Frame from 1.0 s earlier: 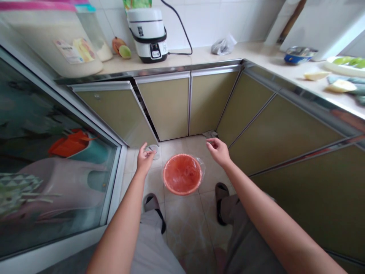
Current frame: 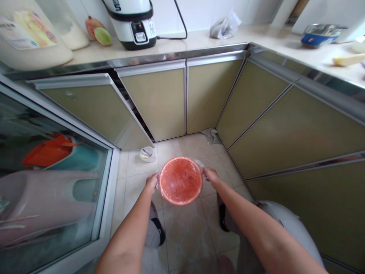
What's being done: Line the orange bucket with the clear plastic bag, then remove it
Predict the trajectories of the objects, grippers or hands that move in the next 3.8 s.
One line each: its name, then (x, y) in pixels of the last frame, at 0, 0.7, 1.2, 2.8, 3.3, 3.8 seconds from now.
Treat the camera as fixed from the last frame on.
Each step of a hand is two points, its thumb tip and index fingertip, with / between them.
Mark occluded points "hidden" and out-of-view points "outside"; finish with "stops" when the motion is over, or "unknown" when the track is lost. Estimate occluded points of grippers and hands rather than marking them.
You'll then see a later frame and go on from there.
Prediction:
clear plastic bag: (181, 180) (179, 187) outside (179, 226) (181, 221) (184, 225)
right hand: (202, 170)/(201, 172) (197, 156)/(197, 161) (256, 198)/(248, 200) (200, 196)/(201, 201) (211, 180)/(213, 183) (206, 181)/(206, 181)

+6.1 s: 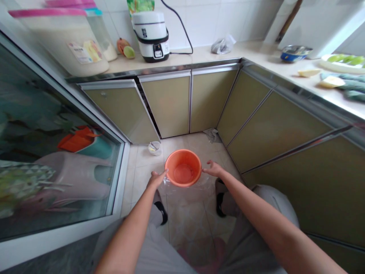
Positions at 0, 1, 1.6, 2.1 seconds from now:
clear plastic bag: (185, 190) (185, 201) (181, 113) (176, 164)
left hand: (167, 172)/(158, 174) (149, 158)/(153, 157) unknown
right hand: (202, 171)/(207, 166) (207, 156)/(206, 151) (202, 165)/(195, 157) (206, 153)/(199, 149)

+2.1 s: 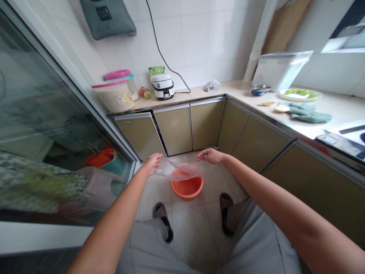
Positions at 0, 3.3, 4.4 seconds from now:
clear plastic bag: (179, 170) (186, 186) (188, 185)
left hand: (163, 155)/(162, 155) (170, 183)/(170, 187) (173, 179)/(174, 179)
right hand: (201, 160)/(196, 158) (210, 199)/(204, 200) (205, 180)/(204, 175)

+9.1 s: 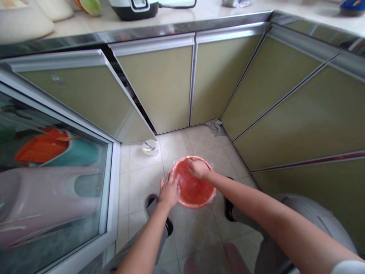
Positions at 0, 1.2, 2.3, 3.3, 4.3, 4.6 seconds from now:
left hand: (177, 187)/(179, 175) (166, 179)/(166, 180) (167, 179)/(167, 181) (170, 192)/(171, 187) (176, 208)/(179, 202) (178, 201)/(178, 189)
right hand: (189, 168)/(187, 165) (187, 156)/(189, 159) (190, 155)/(192, 157) (218, 173)/(218, 177) (217, 213)/(209, 206) (215, 202)/(208, 191)

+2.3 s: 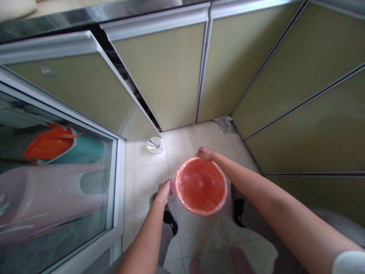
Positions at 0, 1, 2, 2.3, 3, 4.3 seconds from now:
clear plastic bag: (200, 186) (201, 186) (202, 190) (204, 192) (212, 208) (193, 182)
left hand: (172, 180)/(172, 182) (175, 195)/(176, 189) (182, 214)/(185, 207) (184, 209)/(184, 194) (178, 180)/(145, 156) (167, 186)/(167, 188)
right hand: (197, 155)/(198, 157) (228, 177)/(228, 181) (227, 224)/(218, 213) (225, 212)/(218, 198) (240, 178)/(242, 147) (225, 176)/(224, 176)

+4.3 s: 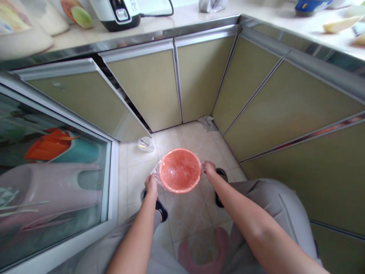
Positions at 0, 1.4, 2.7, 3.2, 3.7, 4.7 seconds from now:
clear plastic bag: (179, 171) (183, 171) (220, 257) (195, 229) (185, 199) (185, 187)
orange bucket: (180, 170) (180, 170) (180, 170) (180, 170) (183, 161) (180, 161)
left hand: (155, 173)/(155, 176) (161, 165)/(161, 160) outside/(100, 239) (169, 199)/(168, 189) (167, 195)/(166, 185) (152, 177)/(151, 178)
right hand: (204, 163)/(203, 163) (198, 152)/(201, 151) unknown

